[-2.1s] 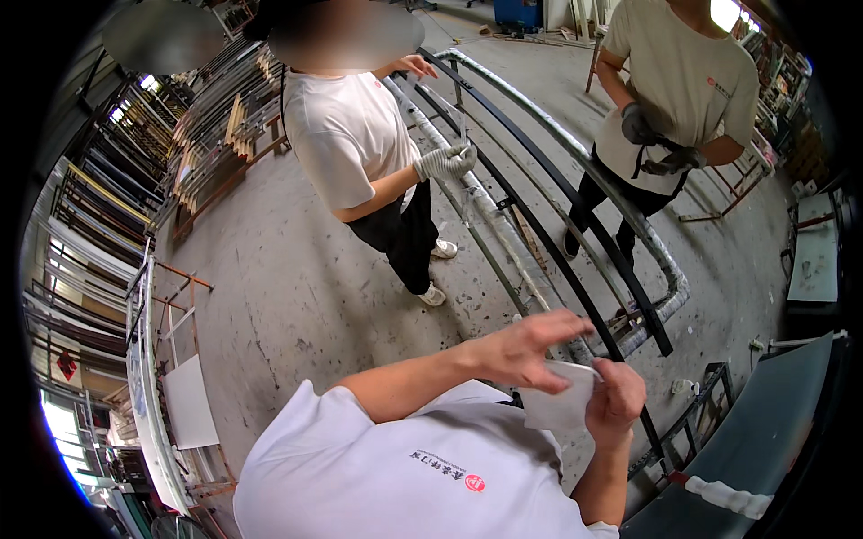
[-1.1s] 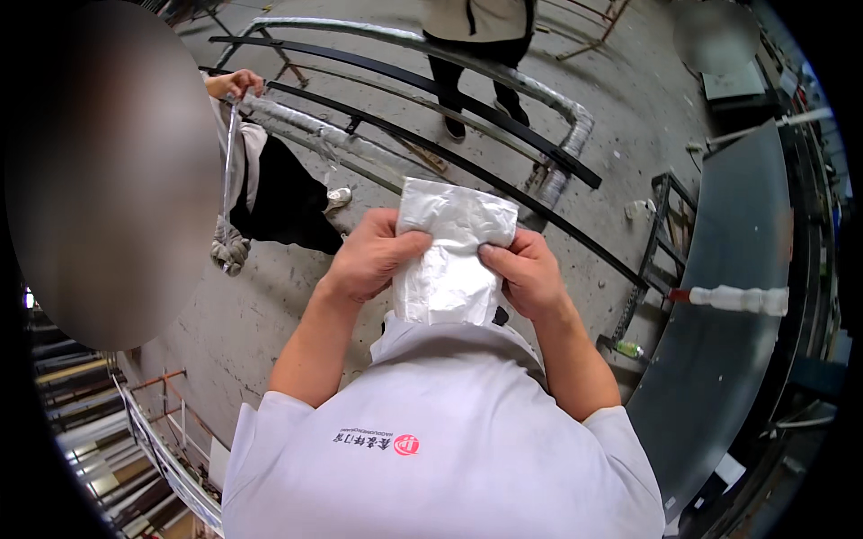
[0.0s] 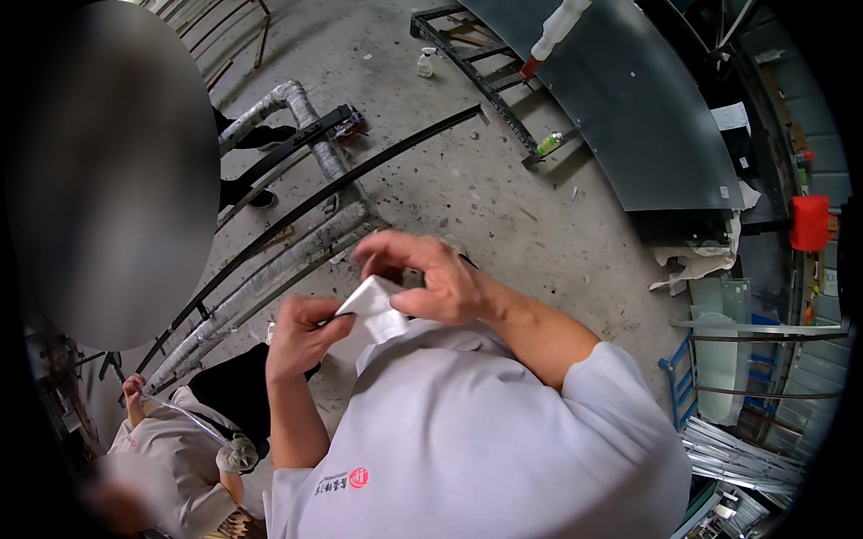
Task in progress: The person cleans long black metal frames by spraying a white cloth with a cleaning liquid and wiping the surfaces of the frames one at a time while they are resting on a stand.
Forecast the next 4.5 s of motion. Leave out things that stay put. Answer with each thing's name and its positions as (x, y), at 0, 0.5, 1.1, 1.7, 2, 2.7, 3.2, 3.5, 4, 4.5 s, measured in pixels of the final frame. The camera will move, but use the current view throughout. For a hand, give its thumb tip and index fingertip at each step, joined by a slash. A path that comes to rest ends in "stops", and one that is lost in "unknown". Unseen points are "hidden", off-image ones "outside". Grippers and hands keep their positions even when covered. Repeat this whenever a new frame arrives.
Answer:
white cloth: (374, 310) (410, 265) (454, 187) (501, 82) (528, 57) (535, 35) (538, 35) (518, 52) (467, 66) (531, 226)
white spray bottle with blue nozzle: (426, 63) (426, 63) (426, 63) (426, 63) (426, 63) (426, 63) (434, 63) (435, 72) (443, 7) (554, 133)
left hand: (349, 321)/(351, 318) (409, 275)/(405, 277) (436, 207)/(442, 196) (503, 105)/(490, 93) (543, 71)/(539, 71) (537, 38)/(524, 31) (539, 30)/(537, 40) (517, 47)/(522, 57) (475, 62)/(474, 71) (569, 181)/(532, 192)
right hand: (390, 306)/(376, 298) (422, 260)/(418, 248) (468, 160)/(463, 149) (491, 65)/(483, 60) (528, 46)/(525, 41) (467, 50)/(466, 55) (449, 69)/(453, 66) (447, 78)/(445, 76) outside (550, 26)/(560, 47)

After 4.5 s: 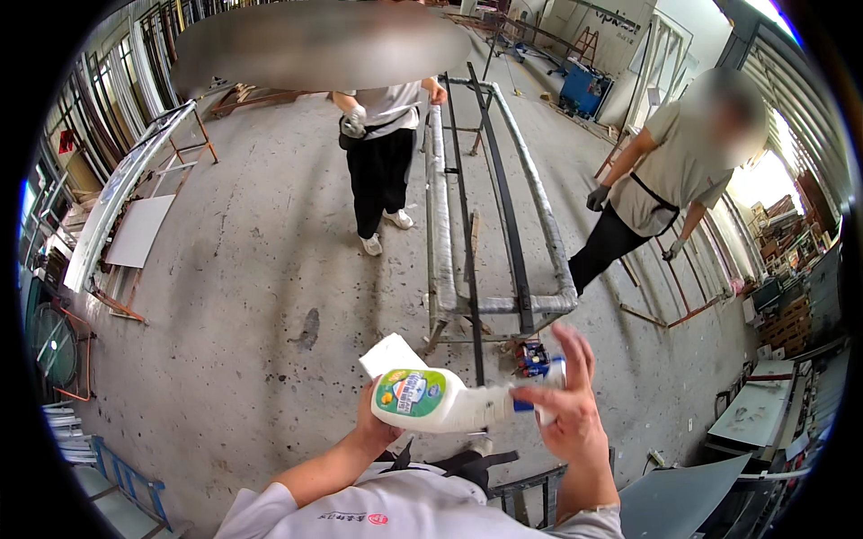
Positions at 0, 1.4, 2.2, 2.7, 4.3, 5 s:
white cloth: (391, 357) (399, 173) (400, 176) (398, 170) (405, 161) (407, 187)
white spray bottle with blue nozzle: (452, 402) (407, 209) (400, 202) (394, 206) (398, 197) (388, 202)
left hand: (409, 402)/(413, 381) (394, 172)/(410, 174) (395, 165)/(410, 171) (394, 157)/(409, 162) (399, 146)/(417, 150) (409, 173)/(422, 182)
right hand: (545, 410)/(519, 390) (392, 196)/(401, 178) (390, 189)/(395, 182) (387, 199)/(395, 188) (395, 191)/(401, 176) (382, 201)/(393, 192)

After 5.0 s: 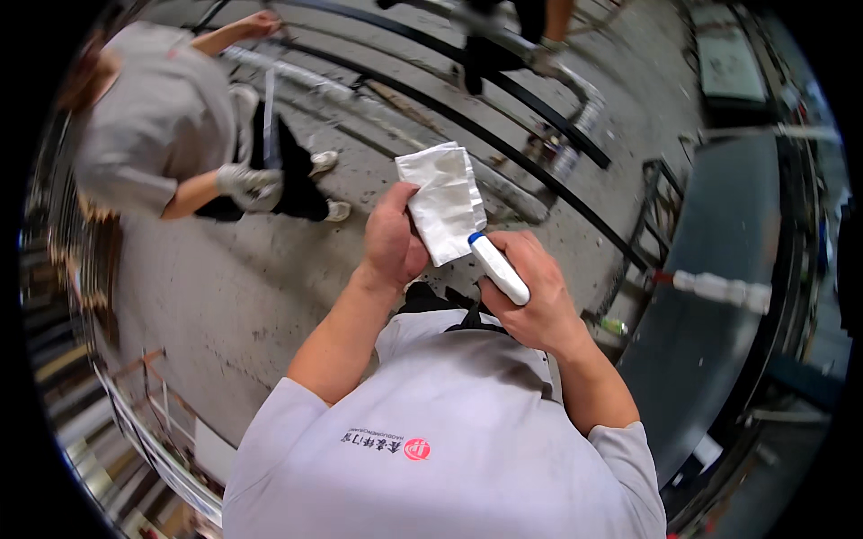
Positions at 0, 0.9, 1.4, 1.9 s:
white cloth: (442, 201) (508, 350) (510, 356) (540, 356)
white spray bottle with blue nozzle: (499, 272) (582, 336) (565, 340) (560, 333)
left hand: (417, 181)/(444, 171) (507, 340)/(506, 335) (513, 354)/(507, 353) (541, 360)/(535, 362)
right hand: (493, 281)/(492, 257) (586, 343)/(591, 342) (565, 342)/(568, 346) (568, 342)/(567, 347)

